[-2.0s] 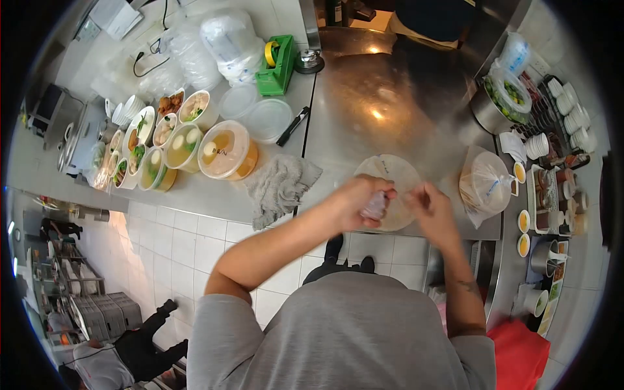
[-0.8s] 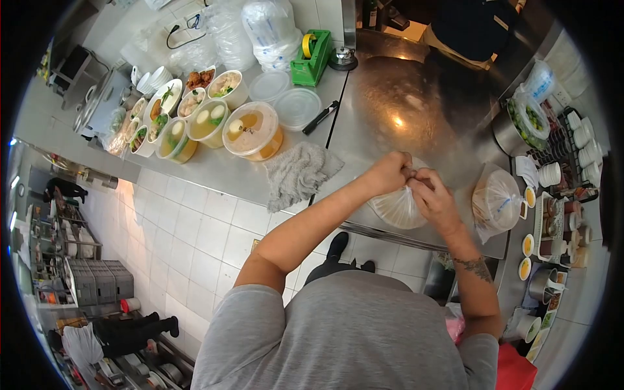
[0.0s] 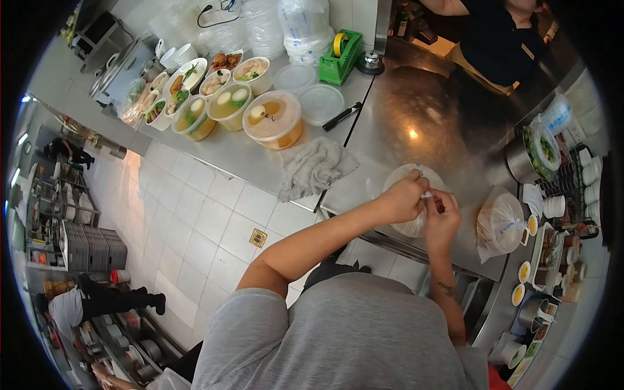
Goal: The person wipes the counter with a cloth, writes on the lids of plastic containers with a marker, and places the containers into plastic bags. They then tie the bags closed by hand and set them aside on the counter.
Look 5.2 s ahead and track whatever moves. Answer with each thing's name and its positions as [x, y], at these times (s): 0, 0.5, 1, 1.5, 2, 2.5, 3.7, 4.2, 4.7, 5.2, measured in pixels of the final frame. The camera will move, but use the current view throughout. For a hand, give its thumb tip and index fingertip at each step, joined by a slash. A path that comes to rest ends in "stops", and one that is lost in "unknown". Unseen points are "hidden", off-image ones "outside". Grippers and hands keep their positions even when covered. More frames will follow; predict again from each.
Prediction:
left hand: [418, 199]/[425, 192] [415, 195]/[417, 189] [422, 196]/[416, 191] [417, 191]/[413, 187] [433, 275]/[431, 271] [442, 319]/[445, 312] [364, 383]/[374, 381] [394, 264]/[395, 258] [365, 209]/[364, 205] [371, 237]/[380, 233]
right hand: [429, 197]/[432, 192] [425, 199]/[422, 198] [427, 189]/[425, 194] [423, 202]/[422, 187] [422, 201]/[420, 189] [573, 183]/[564, 158] [484, 377]/[503, 341] [472, 351]/[482, 338] outside outside

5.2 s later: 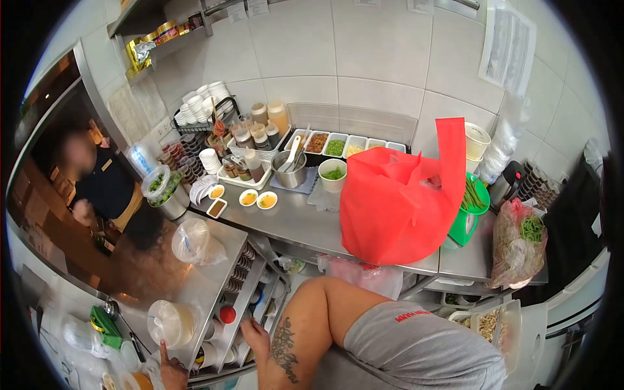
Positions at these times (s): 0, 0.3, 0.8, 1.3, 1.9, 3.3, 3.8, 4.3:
left hand: [182, 360]/[180, 354] [211, 294]/[209, 293] [211, 291]/[208, 292] [213, 291]/[209, 291] [212, 293]/[209, 293] [212, 294]/[209, 294] [211, 293]/[209, 295] [219, 308]/[214, 304]

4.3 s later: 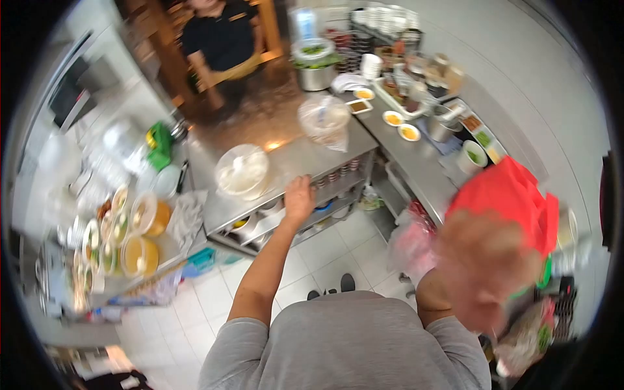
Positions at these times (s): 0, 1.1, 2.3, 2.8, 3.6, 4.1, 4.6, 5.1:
pale soup tub in clear plastic bag: [244, 173] [243, 167] [232, 143] stops
lidded tub of brown broth with egg: [150, 215] [143, 210] [170, 197] [204, 182] [240, 181] [245, 176] stops
gray cloth: [187, 219] [187, 219] [187, 219] [187, 219] [169, 212] [161, 194] stops
black marker: [181, 177] [181, 177] [181, 177] [181, 177] [181, 177] [181, 177] [184, 172] [181, 155]
left hand: [311, 189]/[308, 182] [145, 223]/[148, 225] [165, 213]/[168, 211] [194, 202]/[192, 196] [157, 222]/[152, 212] [204, 187]/[203, 182] [182, 164]/[177, 166] [178, 146]/[176, 148]
right hand: [443, 308]/[456, 288] [239, 186]/[239, 158] [238, 149]/[232, 122] [223, 176]/[224, 166] [255, 162]/[252, 157] [254, 149]/[251, 145] [288, 156]/[286, 160] [268, 144]/[265, 147]

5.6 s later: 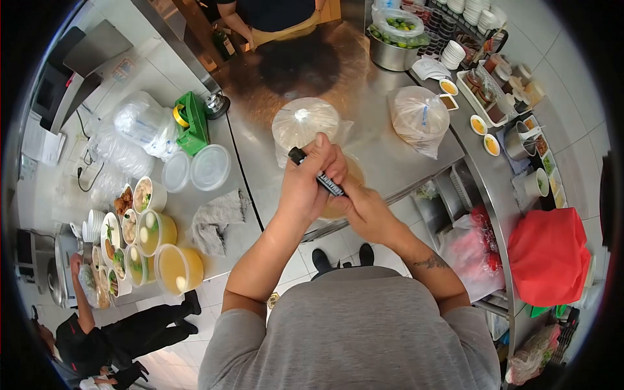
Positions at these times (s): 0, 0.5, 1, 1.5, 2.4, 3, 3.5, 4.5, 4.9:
pale soup tub in clear plastic bag: [306, 127] [306, 127] [306, 127] [306, 127] [306, 127] [306, 127] [303, 128] [285, 126] [281, 126]
black marker: [317, 173] [298, 169] [307, 189] [291, 186] [235, 204] [187, 199] stops
clear plastic bag: hidden hidden hidden hidden hidden [137, 115] [114, 114] [204, 268] [269, 309]
left hand: [324, 139]/[325, 162] [294, 150]/[307, 164] [322, 186]/[316, 184] [306, 178]/[303, 180] [224, 190]/[225, 200] [143, 111]/[126, 100] [77, 116]/[75, 110] [183, 227]/[199, 213] [196, 318]/[194, 312]
right hand: [333, 199]/[336, 192] [374, 181]/[378, 169] [367, 181]/[370, 169] [380, 167]/[376, 158] [228, 188]/[219, 192] [250, 173]/[250, 157] [326, 131]/[334, 123] [291, 99]/[289, 94] [338, 308]/[295, 268]

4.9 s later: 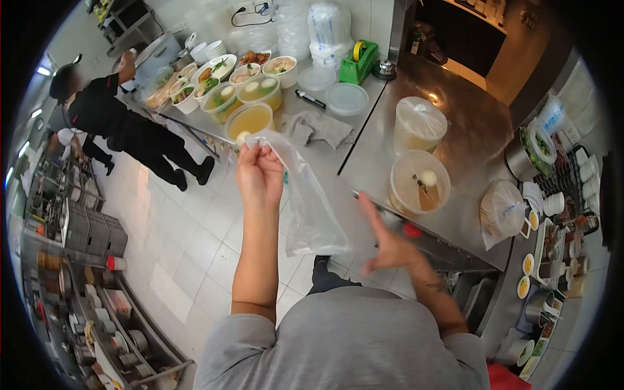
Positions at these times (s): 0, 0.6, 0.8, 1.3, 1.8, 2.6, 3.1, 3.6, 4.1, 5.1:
lidded tub of brown broth with egg: [419, 183] [419, 183] [419, 183] [419, 183] [419, 183] [423, 186] [440, 163] [439, 187] [430, 194] [429, 191]
clear plastic bag: [307, 203] [335, 269] [335, 264] [361, 275] [398, 259] [419, 262] [406, 221] [426, 212] [427, 200] [426, 194]
left hand: [251, 149]/[258, 143] [317, 270]/[321, 270] [298, 263]/[297, 277] [349, 262]/[350, 253] [371, 240]/[371, 232] [413, 194]/[416, 195] [421, 156]/[429, 163] [418, 172]/[428, 178] [408, 178]/[417, 182] [398, 168]/[396, 172]
right hand: [360, 249]/[365, 191] [350, 257]/[353, 246] [364, 251]/[363, 250] [382, 260]/[384, 254] [428, 257]/[427, 251] [442, 241]/[434, 238] [432, 203]/[424, 205] [456, 194]/[449, 193] [448, 192]/[450, 183] [454, 206]/[453, 209]

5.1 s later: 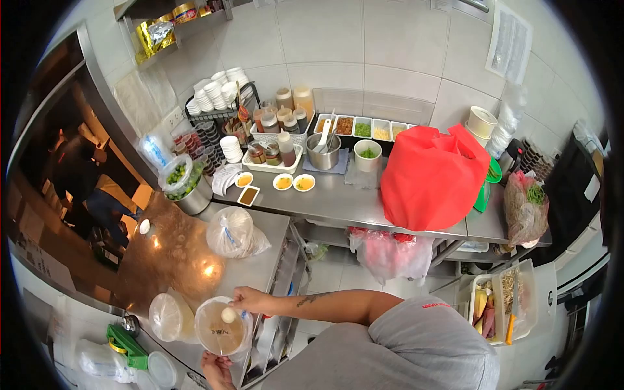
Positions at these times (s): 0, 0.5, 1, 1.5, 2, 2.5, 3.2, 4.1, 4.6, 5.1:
clear plastic bag: [225, 329] [220, 334] [218, 338] [197, 325] [192, 333] [197, 332] [186, 332] [201, 332] [216, 336] [213, 335]
left hand: [209, 350]/[213, 352] [186, 347]/[190, 350] [197, 341]/[199, 342] [159, 339]/[159, 337] [168, 362]/[169, 353] [160, 349]/[153, 346] [158, 343]/[140, 334] [221, 326]/[208, 316] [205, 328]/[209, 325] [222, 339]/[226, 335]
right hand: [229, 306]/[233, 303] [207, 319]/[206, 314] [193, 320]/[195, 315] [191, 287]/[188, 292] [173, 281]/[174, 288] [192, 332]/[191, 328] [173, 315]/[174, 315] [209, 337]/[201, 320] [214, 321]/[216, 317] [215, 322]/[213, 320]

